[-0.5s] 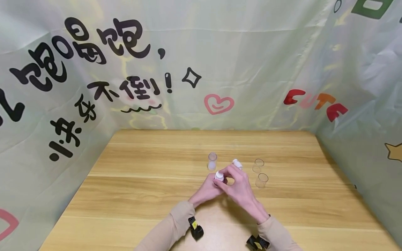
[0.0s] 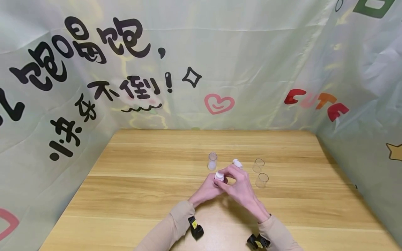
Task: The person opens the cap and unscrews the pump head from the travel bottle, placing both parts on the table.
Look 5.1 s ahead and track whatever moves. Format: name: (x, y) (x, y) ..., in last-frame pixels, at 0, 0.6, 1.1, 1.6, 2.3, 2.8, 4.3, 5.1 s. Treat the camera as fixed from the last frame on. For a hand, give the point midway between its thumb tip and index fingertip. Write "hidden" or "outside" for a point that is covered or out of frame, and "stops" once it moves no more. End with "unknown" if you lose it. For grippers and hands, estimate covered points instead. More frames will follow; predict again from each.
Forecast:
white pump head: (219, 176) (220, 177) (219, 178) (220, 177) (219, 177) (220, 176) (221, 174) (235, 165)
right hand: (221, 180) (221, 180) (220, 181) (219, 179) (218, 180) (219, 178) (222, 174) (235, 164)

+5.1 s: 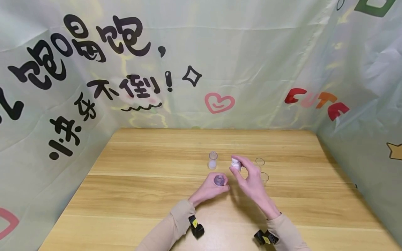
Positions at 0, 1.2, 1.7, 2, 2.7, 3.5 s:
white pump head: (236, 165) (241, 177) stops
translucent purple travel bottle: (219, 181) (220, 181) (220, 181) (219, 181) (219, 181) (213, 174)
left hand: (231, 189) (232, 189) (231, 189) (232, 189) (232, 189) (225, 179)
right hand: (235, 164) (239, 177) (240, 182) (240, 182) (237, 178) (237, 177)

